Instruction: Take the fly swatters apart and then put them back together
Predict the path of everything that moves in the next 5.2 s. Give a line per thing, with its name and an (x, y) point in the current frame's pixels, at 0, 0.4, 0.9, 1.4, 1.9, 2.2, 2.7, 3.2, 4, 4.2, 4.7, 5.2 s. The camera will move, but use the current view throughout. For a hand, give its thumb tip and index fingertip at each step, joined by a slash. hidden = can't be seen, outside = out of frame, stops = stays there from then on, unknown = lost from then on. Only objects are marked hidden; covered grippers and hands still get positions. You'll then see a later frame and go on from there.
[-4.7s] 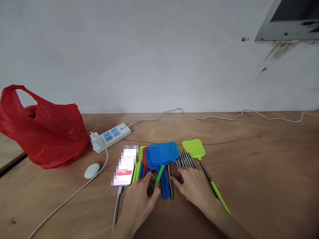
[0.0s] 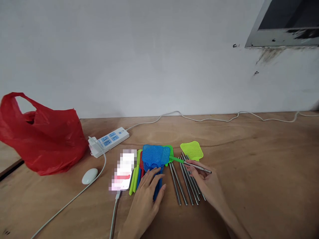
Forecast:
green swatter handle: (177, 160) (180, 160) (210, 176) (193, 168) (208, 167) (205, 175) (204, 182) (208, 185) (211, 191) (211, 192) (211, 193) (204, 189)
telescopic metal rod: (197, 167) (203, 161) (191, 150) (179, 149) (198, 143) (193, 146) (183, 160) (182, 167) (184, 174) (184, 176) (184, 175) (191, 158)
green mesh swatter head: (168, 153) (168, 153) (168, 153) (166, 152) (180, 148) (174, 156) (150, 154) (148, 151) (151, 153) (153, 154) (153, 154) (179, 131)
left hand: (162, 185)/(165, 177) (159, 187)/(163, 178) (163, 172)/(167, 164) (160, 172)/(166, 163) (159, 172)/(165, 163) (159, 165)/(162, 160) (148, 156)/(147, 153) (146, 154)/(146, 152) (147, 154)/(148, 151) (150, 155)/(151, 152) (150, 155)/(151, 151) (158, 160)/(159, 167)
right hand: (189, 165)/(185, 163) (196, 161)/(192, 160) (183, 149)/(185, 154) (169, 148)/(169, 146) (186, 141)/(187, 143) (183, 149)/(186, 150) (177, 154)/(172, 154) (176, 163)/(168, 164) (174, 167)/(167, 177) (173, 168)/(166, 178) (172, 167)/(169, 178) (187, 146)/(184, 152)

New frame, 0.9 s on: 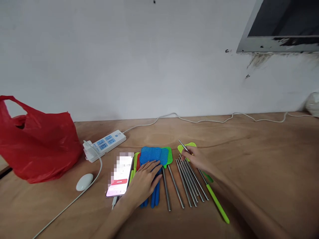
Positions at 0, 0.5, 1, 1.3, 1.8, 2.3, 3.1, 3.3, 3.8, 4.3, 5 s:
green swatter handle: (207, 177) (191, 169) (205, 168) (202, 176) (201, 184) (206, 186) (209, 192) (208, 193) (208, 194) (202, 190) (153, 176)
telescopic metal rod: (188, 152) (177, 151) (195, 144) (190, 148) (180, 162) (180, 169) (181, 177) (182, 178) (182, 178) (189, 160) (168, 161)
green mesh swatter head: (167, 155) (164, 154) (177, 150) (172, 158) (148, 157) (146, 155) (148, 156) (151, 157) (151, 157) (176, 133) (185, 142)
left hand: (161, 174)/(164, 166) (158, 175)/(164, 165) (157, 175)/(163, 166) (156, 168)/(160, 163) (146, 159)/(145, 156) (144, 157)/(143, 155) (145, 157)/(146, 154) (147, 158)/(149, 155) (148, 157)/(149, 154) (155, 162)/(157, 170) (158, 173)/(158, 182)
right hand: (180, 151)/(182, 156) (166, 151)/(166, 148) (184, 143)/(185, 144) (181, 151)/(184, 152) (175, 157)/(170, 157) (174, 165)/(165, 167) (172, 170)/(165, 180) (171, 171)/(164, 181) (170, 169)/(167, 180) (184, 148)/(182, 154) (174, 166)/(171, 169)

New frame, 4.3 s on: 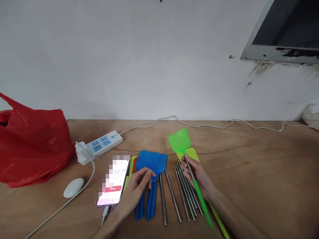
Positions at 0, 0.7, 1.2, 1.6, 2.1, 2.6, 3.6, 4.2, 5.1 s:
green swatter handle: (203, 203) (150, 185) (153, 184) hidden hidden hidden hidden (136, 197) (148, 200)
telescopic metal rod: (189, 168) (167, 168) (171, 177) (170, 183) (169, 183) (167, 193) (169, 189) (168, 190) (172, 192)
green mesh swatter head: (179, 141) (187, 149) (199, 156) (201, 165) (213, 166) (204, 177) (217, 173) (214, 171) (214, 173)
left hand: (154, 170)/(155, 178) (157, 181)/(155, 191) (154, 185)/(154, 189) (160, 189)/(156, 193) (152, 188)/(145, 196) (158, 197)/(153, 203) (150, 197)/(144, 207) (143, 198)/(136, 204) (154, 199)/(149, 207)
right hand: (185, 155)/(182, 161) (174, 175)/(170, 177) (180, 175)/(182, 175) (176, 181)/(179, 185) (187, 177)/(191, 184) (172, 192)/(177, 193) (187, 184)/(191, 189) (197, 184)/(197, 186) (191, 186)/(189, 188)

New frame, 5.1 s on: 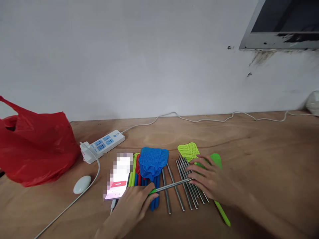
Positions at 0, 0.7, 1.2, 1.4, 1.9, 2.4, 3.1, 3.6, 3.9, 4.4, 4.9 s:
green swatter handle: (151, 193) (151, 191) (155, 188) (168, 192) (227, 198) (227, 202) (220, 189) stops
telescopic metal rod: (173, 185) (167, 184) (173, 173) (185, 175) (214, 169) (212, 173) hidden hidden hidden hidden (211, 171)
green mesh swatter head: (213, 165) (195, 171) (198, 156) (210, 154) (202, 141) (198, 149) stops
blue swatter handle: (157, 198) (157, 198) (157, 198) (157, 198) (157, 198) (157, 198) (157, 198) (160, 191) (163, 188) (165, 191) (154, 191)
left hand: (157, 191)/(152, 199) (155, 192)/(153, 197) (154, 190)/(155, 194) (166, 197)/(168, 195) (166, 199)/(171, 194) (171, 195)/(177, 188) (155, 197)/(160, 193) (156, 192)/(156, 197) (159, 193)/(159, 199) (161, 197)/(161, 203) (153, 198)/(154, 202)
right hand: (191, 178)/(190, 179) (195, 166)/(193, 168) (207, 154)/(203, 160) (190, 170)/(188, 171) (206, 159)/(206, 165) (201, 164)/(201, 166) (189, 167)/(188, 166) (187, 167)/(187, 168) (187, 167)/(187, 168) (186, 167)/(186, 170) (171, 180)/(177, 183)

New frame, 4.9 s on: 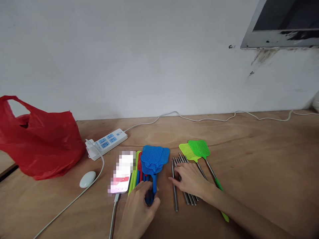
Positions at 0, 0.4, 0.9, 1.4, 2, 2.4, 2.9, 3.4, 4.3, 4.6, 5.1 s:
blue swatter handle: (155, 186) (151, 185) (159, 185) (163, 183) (182, 171) (189, 172) (205, 182) (208, 199) (208, 198) (205, 198) (211, 196)
telescopic metal rod: (175, 186) (176, 188) (180, 163) (181, 163) (196, 147) (198, 147) (195, 150) (179, 171) stops
left hand: (154, 193)/(155, 197) (153, 188)/(156, 193) (155, 192)/(159, 181) (160, 189)/(163, 180) (166, 186)/(167, 192) (172, 194)/(178, 193) (164, 188)/(170, 187) (141, 173)/(150, 161) (151, 172)/(151, 158) (151, 170)/(150, 159) (158, 165)/(153, 150)
right hand: (171, 178)/(177, 180) (174, 175)/(179, 179) (188, 153)/(187, 157) (179, 165)/(177, 167) (192, 150)/(190, 155) (196, 147)/(194, 153) (193, 148)/(193, 158) (174, 172)/(175, 183) (174, 175)/(182, 184) (174, 174)/(181, 183) (174, 175)/(175, 185)

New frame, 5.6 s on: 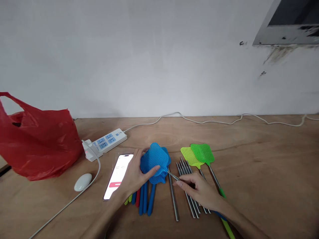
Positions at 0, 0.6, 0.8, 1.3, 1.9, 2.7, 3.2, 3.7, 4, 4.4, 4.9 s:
blue swatter handle: (220, 215) (223, 217) (224, 217) (223, 218) (217, 206) (214, 201) (198, 206) (170, 192) (179, 184) (164, 189) (160, 192)
telescopic metal rod: (180, 181) (181, 181) (181, 182) (182, 184) (195, 170) (196, 168) (193, 169) (184, 171) (194, 166) (179, 173) (177, 182)
blue mesh swatter head: (154, 161) (156, 161) (156, 161) (157, 165) (178, 140) (181, 138) (190, 141) (204, 146) (217, 142) (202, 149) (207, 162)
left hand: (157, 164)/(151, 149) (153, 159)/(150, 146) (152, 160)/(149, 147) (155, 162)/(152, 148) (160, 177)/(157, 186) (172, 199)/(178, 195) (169, 189)/(173, 193) (169, 185)/(166, 196) (168, 189)/(168, 196) (170, 189)/(172, 187) (166, 191)/(163, 197)
right hand: (176, 181)/(175, 191) (177, 180)/(174, 189) (176, 182)/(184, 195) (177, 184)/(192, 193) (189, 160)/(188, 171) (191, 158)/(189, 168) (191, 158)/(188, 162) (190, 159)/(187, 165) (199, 155)/(196, 159) (188, 165)/(182, 167) (186, 177)/(182, 174)

